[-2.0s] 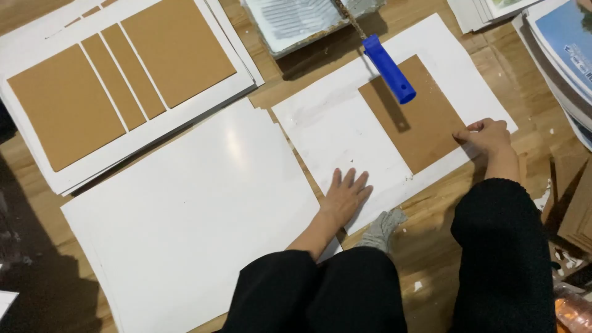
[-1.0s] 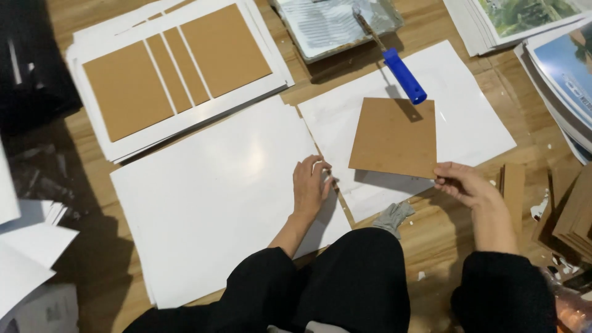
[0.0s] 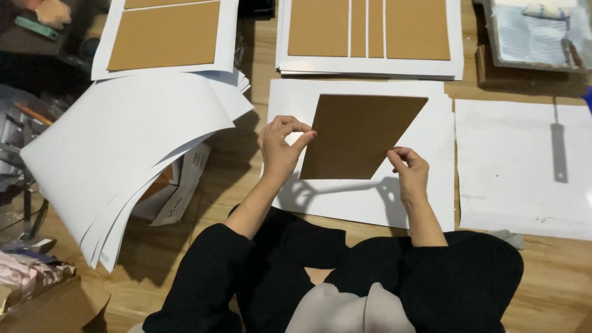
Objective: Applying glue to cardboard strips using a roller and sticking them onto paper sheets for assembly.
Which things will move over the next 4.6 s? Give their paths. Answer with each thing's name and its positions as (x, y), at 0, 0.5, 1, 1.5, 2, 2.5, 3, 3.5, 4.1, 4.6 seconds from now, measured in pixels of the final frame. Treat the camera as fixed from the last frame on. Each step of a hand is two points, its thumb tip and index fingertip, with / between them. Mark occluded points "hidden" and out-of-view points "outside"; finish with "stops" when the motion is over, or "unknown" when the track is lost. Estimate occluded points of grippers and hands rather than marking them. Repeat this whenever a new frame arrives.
large brown cardboard panel: (357, 134) (505, 97) (463, 94) (332, 139) (310, 142) (307, 144) (308, 144) (307, 143) stops
left hand: (315, 134)/(309, 134) (355, 224)/(367, 196) (358, 209)/(366, 182) (271, 155)/(273, 157) (275, 154)/(273, 155) (274, 156)/(273, 158) (274, 158)/(272, 159) (274, 157)/(272, 158) (275, 199)/(277, 148) (273, 197)/(273, 149)
right hand: (389, 152)/(392, 153) (560, 128)/(561, 129) (486, 132)/(487, 138) (365, 153)/(362, 154) (343, 152)/(343, 154) stops

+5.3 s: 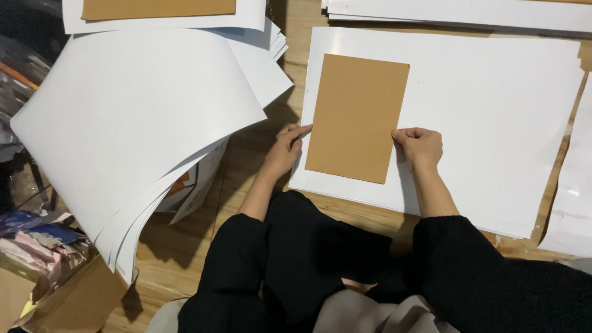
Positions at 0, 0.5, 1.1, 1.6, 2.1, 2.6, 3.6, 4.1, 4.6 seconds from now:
left hand: (297, 141)/(311, 127) (297, 142)/(311, 128) (297, 143)/(311, 128) (339, 210)/(361, 158) (327, 194)/(311, 137) (315, 183)/(312, 135) (312, 183)/(311, 135) (349, 226)/(391, 180) (362, 206)/(382, 149)
right hand: (394, 136)/(398, 137) (393, 134)/(399, 136) (396, 135)/(398, 136) (400, 136)/(403, 134) (399, 139)/(402, 138) (395, 137)/(403, 136) (396, 140)/(399, 138) (408, 86)/(417, 77) (389, 58)/(399, 47)

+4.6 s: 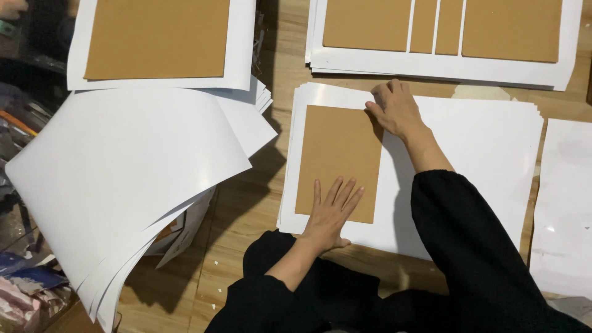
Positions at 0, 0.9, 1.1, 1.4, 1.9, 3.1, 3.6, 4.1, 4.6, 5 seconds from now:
stack of white paper sheets: (409, 174) (401, 175) (401, 175) (398, 169) (400, 174) (404, 178) stops
left hand: (347, 243)/(363, 188) (286, 180)/(270, 173) (296, 186)/(277, 174) (395, 266)/(397, 208) (426, 260)/(452, 221) (282, 189)/(287, 181) (279, 190)/(289, 180) (278, 191)/(290, 181) (279, 191)/(289, 179) (279, 182)/(275, 178)
right hand: (367, 103)/(376, 93) (508, 205)/(517, 206) (502, 205)/(518, 203) (520, 146)/(533, 131) (498, 116)/(499, 107) (365, 216)/(372, 189) (370, 210)/(372, 189) (374, 210)/(372, 189) (375, 208)/(372, 189) (511, 220)/(513, 216)

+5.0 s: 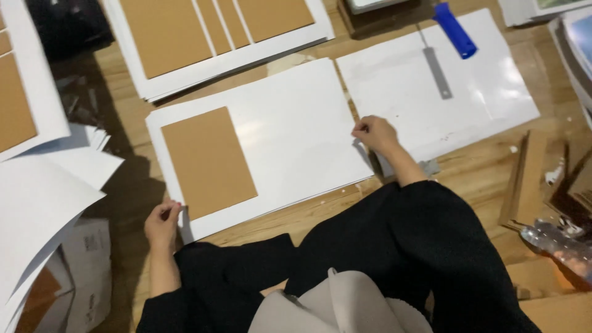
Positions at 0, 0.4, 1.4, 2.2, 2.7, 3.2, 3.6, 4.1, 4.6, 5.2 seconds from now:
narrow brown cardboard strip: (531, 176) (539, 165) (394, 111) (389, 110) (389, 110) (389, 110) (389, 110) (389, 110) (394, 106) (408, 96)
narrow brown cardboard strip: hidden hidden (534, 172) (534, 172) (534, 167) (538, 160) (474, 102) (437, 87) (444, 88) (444, 88)
left hand: (179, 205)/(174, 203) (170, 196)/(169, 202) (238, 190)/(230, 184) (249, 188)/(243, 180) (250, 189)/(243, 180) (251, 187)/(245, 180) stops
right hand: (354, 134)/(356, 131) (511, 174)/(521, 182) (391, 138)/(405, 130) (495, 136)/(500, 146) (517, 178)/(540, 196) (525, 177)/(538, 185) (475, 119)/(481, 121) (435, 104)/(452, 96) (397, 125)/(412, 119) (426, 110)/(425, 107)

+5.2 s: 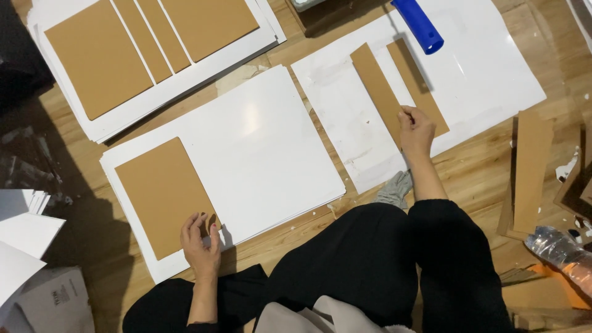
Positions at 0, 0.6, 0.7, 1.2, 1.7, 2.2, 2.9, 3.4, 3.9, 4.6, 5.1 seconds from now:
narrow brown cardboard strip: (418, 87) (416, 86) (417, 86) (407, 85) (400, 88) (404, 87) (410, 88) stops
left hand: (212, 226)/(206, 216) (212, 226)/(205, 215) (213, 226)/(206, 215) (210, 225)/(205, 215) (210, 225)/(205, 215) (211, 226)/(205, 215) (210, 226)/(203, 216) (219, 228)/(211, 231) (210, 230)/(210, 228) (205, 239)/(207, 235) (261, 216)/(261, 206)
right hand: (403, 114)/(401, 109) (415, 109)/(432, 100) (418, 106)/(432, 103) (432, 100)/(424, 90) (413, 98)/(425, 90) (391, 117)/(420, 98) (528, 124)/(531, 112) unknown

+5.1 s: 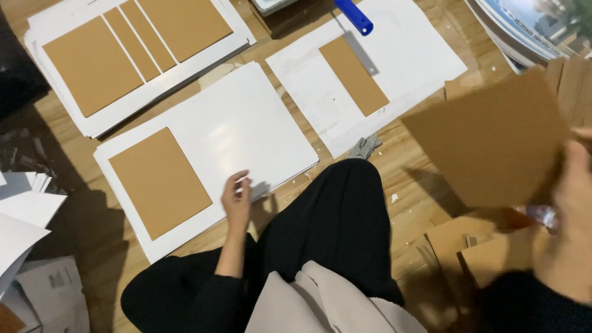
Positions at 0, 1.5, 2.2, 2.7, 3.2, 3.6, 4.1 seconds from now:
narrow brown cardboard strip: (361, 72) (364, 70) (363, 63) (363, 67) (367, 69) (370, 67) (370, 63)
large brown cardboard panel: hidden (323, 103) (315, 100) (313, 103) (323, 98) (331, 96) (332, 90)
left hand: (247, 180)/(246, 172) (309, 126)/(298, 120) (297, 120)/(288, 112) (297, 123)/(289, 114) (307, 119)/(297, 111) (317, 118)/(304, 108) (340, 135)/(324, 105)

